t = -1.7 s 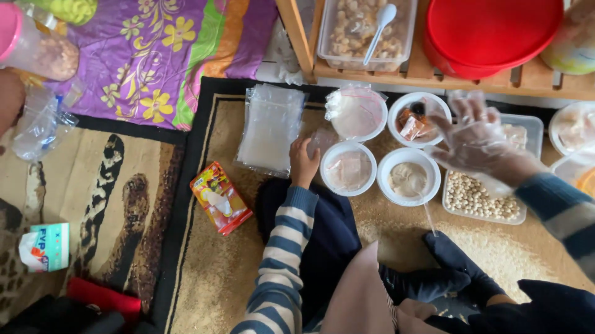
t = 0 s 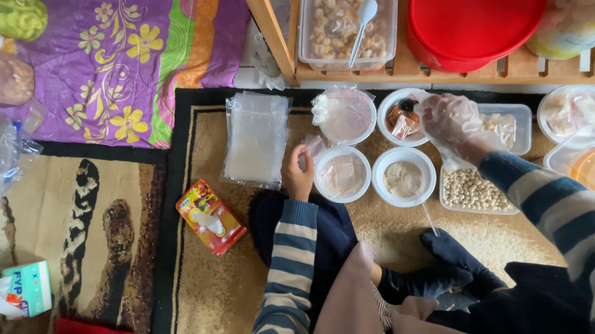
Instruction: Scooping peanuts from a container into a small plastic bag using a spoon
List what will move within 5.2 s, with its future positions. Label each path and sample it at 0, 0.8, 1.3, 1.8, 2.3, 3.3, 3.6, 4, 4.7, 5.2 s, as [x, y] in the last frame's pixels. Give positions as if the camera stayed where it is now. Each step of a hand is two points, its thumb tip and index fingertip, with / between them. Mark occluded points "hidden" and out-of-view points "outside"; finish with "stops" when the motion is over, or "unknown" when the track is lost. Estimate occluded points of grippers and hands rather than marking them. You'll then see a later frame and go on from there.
white plastic spoon: [363, 29] hidden hidden hidden [578, 208] outside outside hidden hidden hidden
small clear plastic bag: [312, 148] [310, 147] [414, 183] [559, 281] outside hidden hidden hidden hidden outside
left hand: [306, 152]/[305, 146] [311, 152]/[311, 149] [391, 170]/[387, 168] [453, 234]/[439, 195] [459, 321]/[447, 258] outside outside outside outside outside/[581, 254]
right hand: [430, 107]/[439, 102] [367, 63]/[360, 61] [416, 173]/[412, 165] [472, 203]/[460, 199] [501, 307]/[479, 276] outside outside outside outside [594, 306]/[592, 310]

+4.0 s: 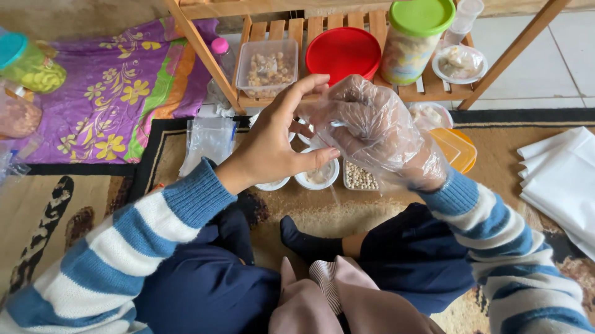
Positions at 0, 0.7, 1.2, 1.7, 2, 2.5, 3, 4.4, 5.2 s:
white plastic spoon: hidden hidden hidden [416, 141] [426, 152] [388, 162] [382, 169] [391, 175] [384, 171]
small clear plastic bag: [318, 125] [332, 117] [356, 171] [340, 149] [339, 155] [345, 166] [346, 170] [333, 170] [361, 173]
left hand: [333, 154]/[326, 79] [338, 143]/[335, 80] [366, 193]/[356, 141] [351, 163]/[335, 116] [355, 167]/[341, 130] [361, 175]/[346, 140] [362, 178]/[346, 143] [342, 174]/[334, 160] [367, 181]/[362, 163]
right hand: [335, 124]/[316, 121] [351, 105]/[333, 105] [366, 168]/[361, 167] [424, 128]/[417, 117] [475, 136]/[484, 127] [426, 149]/[434, 149] [413, 152]/[418, 154] [406, 170]/[408, 173] [394, 167]/[400, 168]

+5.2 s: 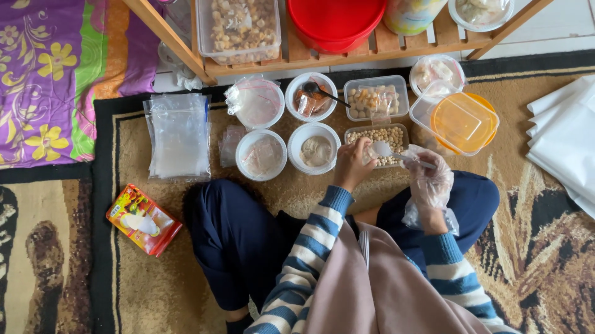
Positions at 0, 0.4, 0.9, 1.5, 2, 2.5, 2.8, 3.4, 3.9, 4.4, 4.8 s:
small clear plastic bag: [368, 154] [359, 156] [357, 160] [354, 160] [357, 158] [360, 159] [356, 161] [353, 160] stops
left hand: [375, 162]/[369, 143] [367, 162]/[359, 144] [364, 167]/[358, 146] [361, 167]/[354, 143] [362, 166]/[355, 140] [366, 165]/[359, 141] [365, 165]/[358, 149] [362, 167]/[351, 145] [364, 168]/[354, 143] [360, 167]/[350, 142] [359, 167]/[349, 142]
right hand: [413, 154]/[419, 154] [415, 152]/[415, 154] [411, 150]/[412, 153] [411, 148]/[411, 152] [419, 159]/[423, 161] [409, 162]/[409, 161] [425, 154]/[424, 156] [418, 158]/[426, 156] [413, 161]/[417, 162] [419, 156]/[421, 154] [420, 152]/[421, 156]

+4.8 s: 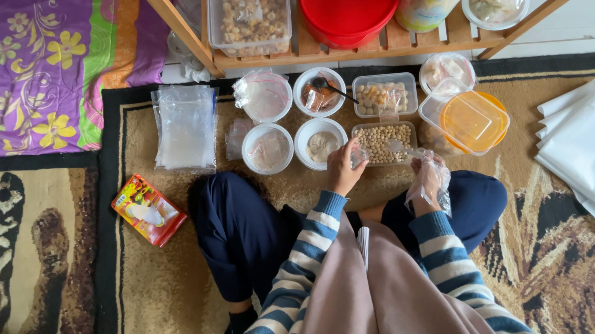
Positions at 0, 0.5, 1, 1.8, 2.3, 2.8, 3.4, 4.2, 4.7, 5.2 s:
white plastic spoon: [405, 150] [400, 150] [382, 159] [407, 150] [408, 147] [384, 158] [387, 158] [401, 153] [396, 148] [393, 145]
left hand: [366, 163]/[357, 137] [367, 164]/[359, 138] [370, 165]/[361, 139] [366, 165]/[357, 140] [367, 166]/[359, 140] [368, 165]/[360, 139] [365, 164]/[355, 139] [357, 159]/[344, 134] stops
right hand: [428, 150]/[429, 154] [425, 156]/[430, 158] [403, 164]/[403, 159] [429, 151]/[430, 154] [430, 153]/[434, 157] [406, 162]/[407, 160] [407, 157]/[408, 156] [419, 154]/[419, 156] [420, 150]/[420, 153] [415, 147]/[415, 150]

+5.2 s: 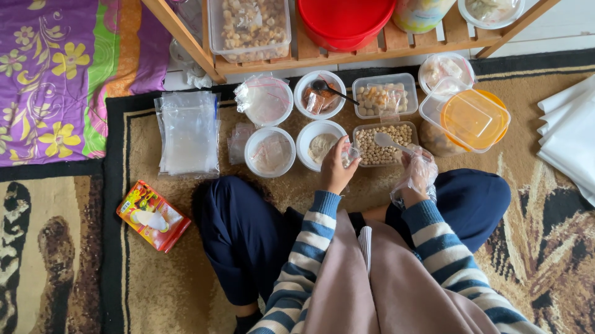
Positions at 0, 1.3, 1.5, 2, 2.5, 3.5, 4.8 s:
white plastic spoon: [394, 145] [399, 147] [401, 147] [393, 147] [392, 138] [409, 125] [397, 147]
small clear plastic bag: [351, 155] [359, 155] [357, 155] [356, 150] [363, 138] [381, 132] [361, 159]
left hand: [359, 160]/[347, 135] [366, 163]/[357, 139] [365, 161]/[356, 137] [365, 156]/[354, 133] [370, 145]/[363, 121] [387, 138]/[383, 112] [367, 166]/[359, 141]
right hand: [417, 146]/[417, 149] [419, 152]/[421, 151] [424, 149]/[424, 150] [417, 148]/[417, 152] [411, 141]/[412, 143] [430, 134]/[432, 131] [423, 149]/[423, 152]

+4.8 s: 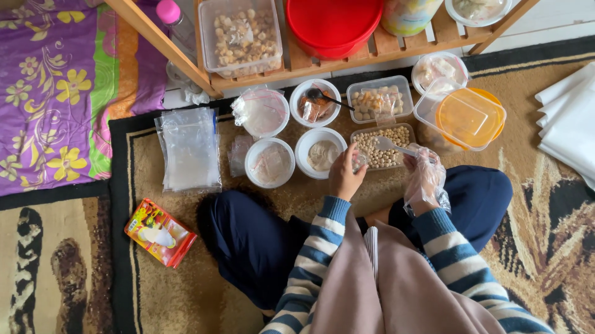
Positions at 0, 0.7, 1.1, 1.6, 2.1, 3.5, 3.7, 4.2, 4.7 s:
white plastic spoon: [394, 147] [387, 168] [385, 167] [394, 150] [398, 146] [395, 154] [389, 152] stops
small clear plastic bag: [359, 161] [365, 163] [364, 163] [371, 149] [364, 149] [351, 166] stops
left hand: [366, 167]/[356, 143] [372, 172]/[362, 145] [373, 170]/[362, 144] [376, 158]/[368, 130] [371, 154]/[359, 128] [361, 169]/[347, 145] stops
right hand: [421, 148]/[421, 150] [403, 171]/[404, 170] [406, 172]/[405, 169] [421, 153]/[419, 154] [418, 157]/[415, 150] [412, 152]/[410, 156] [409, 152]/[407, 153] [409, 155]/[407, 157] [406, 148]/[409, 153]

